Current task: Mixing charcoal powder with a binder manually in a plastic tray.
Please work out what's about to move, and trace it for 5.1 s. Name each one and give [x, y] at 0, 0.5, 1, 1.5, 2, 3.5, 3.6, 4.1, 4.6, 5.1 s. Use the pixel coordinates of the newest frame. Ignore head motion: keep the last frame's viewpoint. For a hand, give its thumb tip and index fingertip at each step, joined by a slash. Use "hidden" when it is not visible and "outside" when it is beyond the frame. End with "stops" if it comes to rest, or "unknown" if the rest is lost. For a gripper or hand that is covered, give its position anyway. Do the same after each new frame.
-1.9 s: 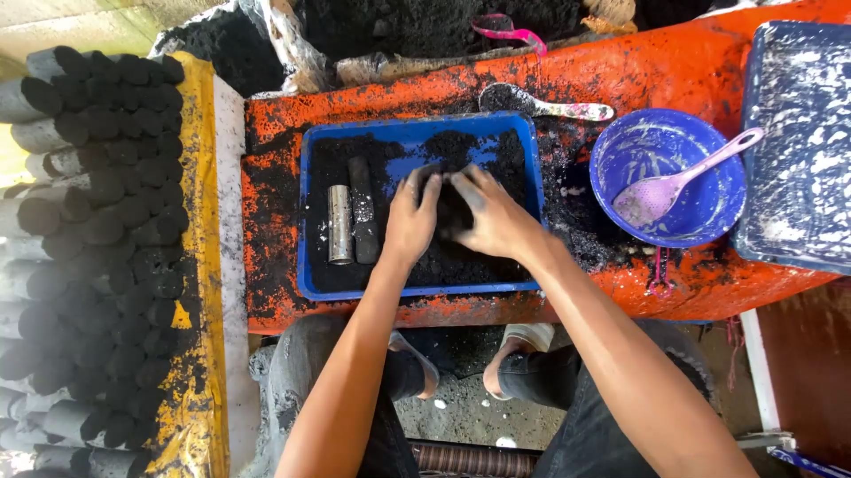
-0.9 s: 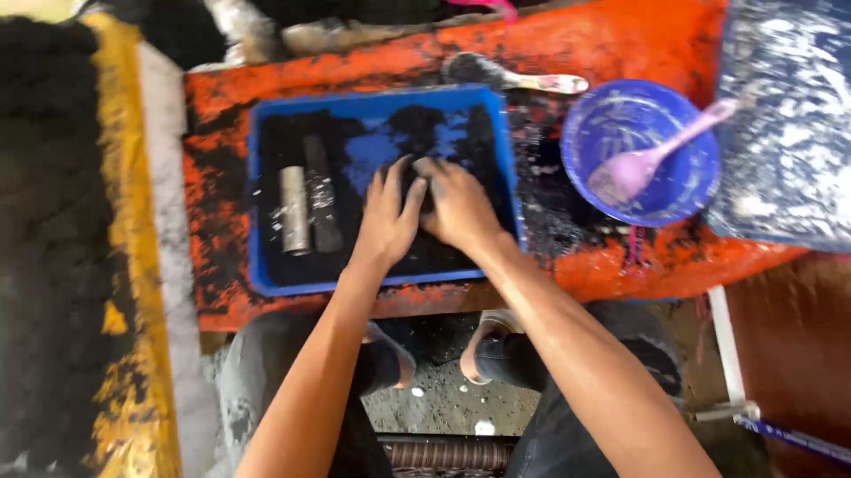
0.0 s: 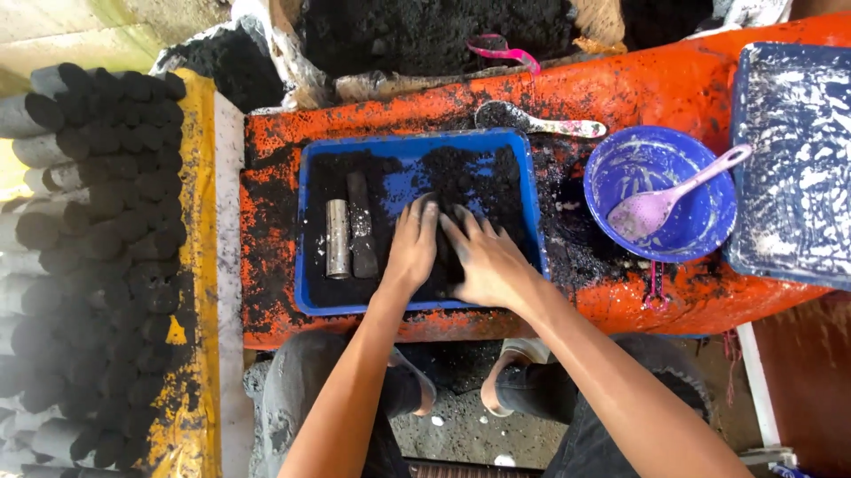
black charcoal mixture: [449, 232] [442, 221] [454, 227] [450, 230] [466, 232] [447, 217] [450, 209] [450, 214] [463, 237] [456, 238]
left hand: [432, 200]/[431, 191] [446, 201]/[435, 183] [447, 213]/[427, 195] [460, 201]/[425, 177] [482, 220]/[452, 183] [431, 173]/[427, 163] [435, 180]/[413, 163] [437, 170]/[438, 162] [462, 219]/[462, 209] [442, 217]/[432, 187]
right hand: [460, 289]/[440, 219] [446, 219]/[448, 189] [459, 247]/[459, 205] [456, 263]/[454, 211] [463, 289]/[465, 198] [455, 224]/[449, 183] [464, 187]/[465, 166] [453, 184]/[447, 177] [472, 277]/[467, 264] [454, 214]/[462, 217]

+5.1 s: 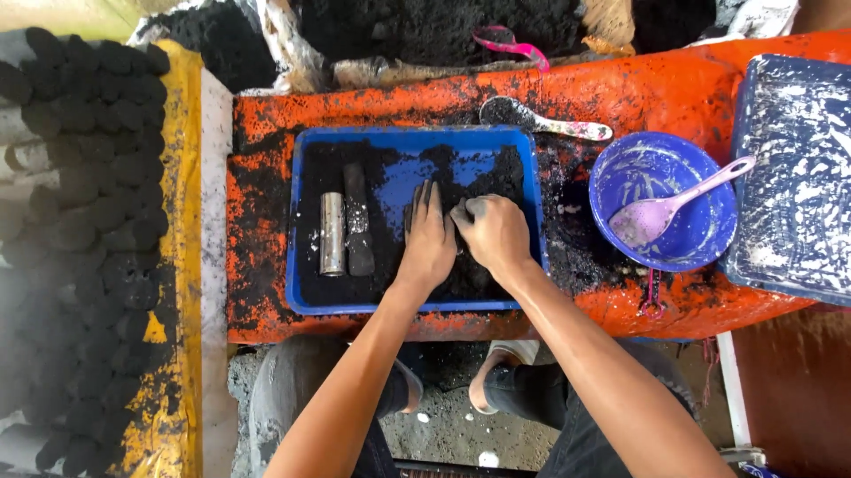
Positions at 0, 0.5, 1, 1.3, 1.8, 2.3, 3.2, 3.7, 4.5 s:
black charcoal mixture: [459, 236] [469, 226] [481, 227] [491, 232] [466, 235] [454, 231] [457, 216] [458, 223] [461, 226]
left hand: [446, 214]/[437, 183] [515, 271]/[463, 187] [503, 258]/[487, 233] [496, 236]/[479, 231] [498, 275]/[458, 200] [469, 290]/[447, 189] [455, 176]/[445, 155] [471, 188]/[471, 178] [475, 223]/[452, 174]
right hand: [458, 212]/[465, 215] [464, 157]/[470, 170] [460, 187]/[464, 186] [506, 256]/[498, 196] [468, 288]/[470, 206] [465, 247]/[461, 208] [468, 247]/[473, 167] [464, 235]/[465, 227] [483, 231]/[487, 227]

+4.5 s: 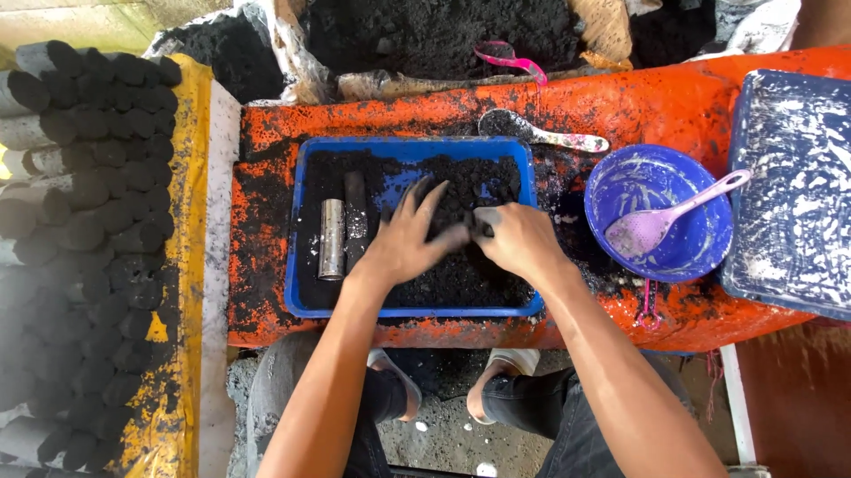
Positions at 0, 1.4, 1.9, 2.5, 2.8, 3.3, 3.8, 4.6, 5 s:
black charcoal mixture: [455, 234] [463, 207] [452, 233] [471, 235] [457, 236] [458, 216] [452, 224] stops
left hand: [467, 231]/[446, 184] [450, 243]/[444, 203] [482, 266]/[477, 188] [467, 233]/[472, 203] [448, 257]/[436, 197] [483, 225]/[444, 164] [454, 182]/[455, 183] [442, 173]/[435, 204] [457, 186]/[448, 164]

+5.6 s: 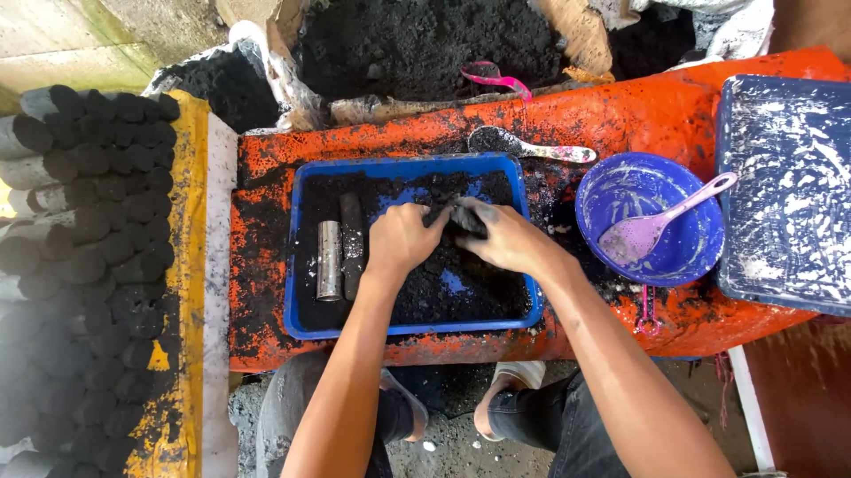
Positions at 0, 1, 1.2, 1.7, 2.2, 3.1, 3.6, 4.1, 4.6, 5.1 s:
black charcoal mixture: [449, 242] [447, 249] [446, 248] [444, 248] [444, 240] [448, 240] [436, 234] [429, 240] [441, 239] [448, 241]
left hand: [452, 214]/[429, 223] [434, 281]/[414, 225] [440, 276]/[421, 234] [431, 224]/[419, 224] [421, 212]/[410, 207] [446, 229]/[432, 199] [449, 212]/[413, 179] [421, 199]/[409, 200] [444, 214]/[433, 208] [444, 217]/[428, 216]
right hand: [460, 247]/[464, 230] [488, 273]/[477, 244] [482, 259]/[471, 238] [461, 241]/[463, 229] [473, 242]/[475, 220] [471, 246]/[474, 233] [436, 261]/[441, 193] [442, 238]/[448, 218] [470, 236]/[469, 218] [473, 243]/[476, 218]

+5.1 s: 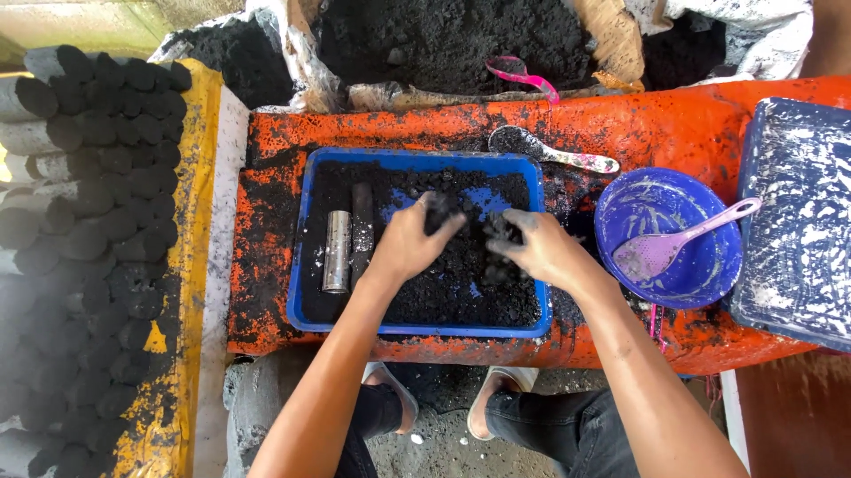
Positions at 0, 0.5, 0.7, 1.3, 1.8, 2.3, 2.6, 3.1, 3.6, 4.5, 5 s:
black charcoal mixture: [463, 246] [465, 247] [466, 247] [467, 248] [469, 248] [473, 250] [470, 250] [452, 250] [467, 245] [457, 245] [451, 231]
left hand: [462, 221]/[443, 218] [458, 224]/[442, 209] [450, 233]/[445, 219] [451, 231]/[446, 202] [444, 250]/[445, 237] [457, 226]/[457, 224] [458, 230]/[460, 226] [444, 230]/[438, 218] [480, 280]/[473, 214] [474, 253]/[432, 209] [460, 209]/[434, 185]
right hand: [489, 251]/[493, 224] [482, 245]/[495, 208] [498, 235]/[505, 215] [505, 240]/[504, 212] [511, 241]/[510, 203] [503, 233]/[504, 204] [499, 236]/[500, 207] [474, 265]/[458, 218] [476, 227]/[482, 204] [470, 312]/[475, 212] [463, 260]/[449, 192]

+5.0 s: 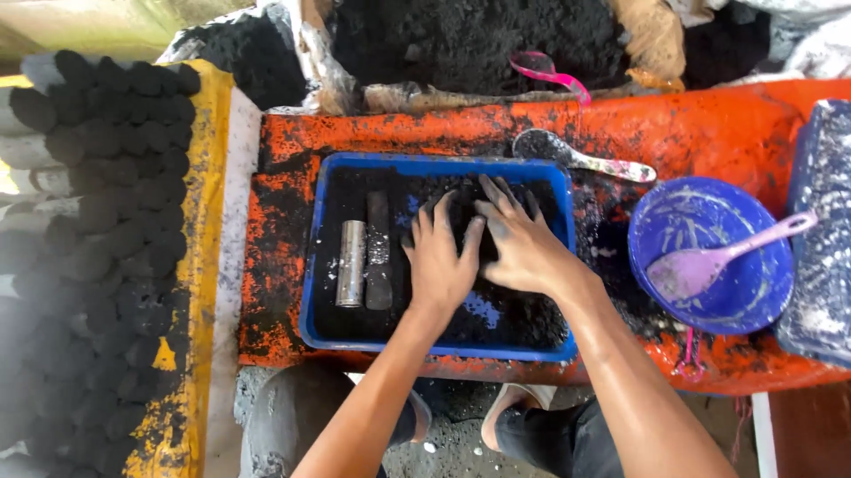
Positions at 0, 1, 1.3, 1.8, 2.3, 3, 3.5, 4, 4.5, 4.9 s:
black charcoal mixture: [472, 246] [472, 261] [474, 257] [480, 248] [480, 263] [489, 269] [487, 265] [493, 267] stops
left hand: [484, 224]/[455, 196] [461, 220]/[428, 192] [493, 231]/[458, 197] [473, 216]/[472, 207] [474, 224]/[461, 195] [477, 261]/[470, 215] [465, 264]/[468, 229] [475, 260]/[478, 238] [488, 261]/[488, 245] [486, 261]/[489, 245]
right hand: [485, 276]/[470, 202] [489, 251]/[505, 214] [462, 312]/[473, 211] [495, 241]/[495, 238] [496, 242]/[501, 231] [503, 248]/[503, 237] [506, 307]/[495, 234] [502, 273]/[499, 234] [509, 242]/[505, 241] [512, 243]/[508, 238]

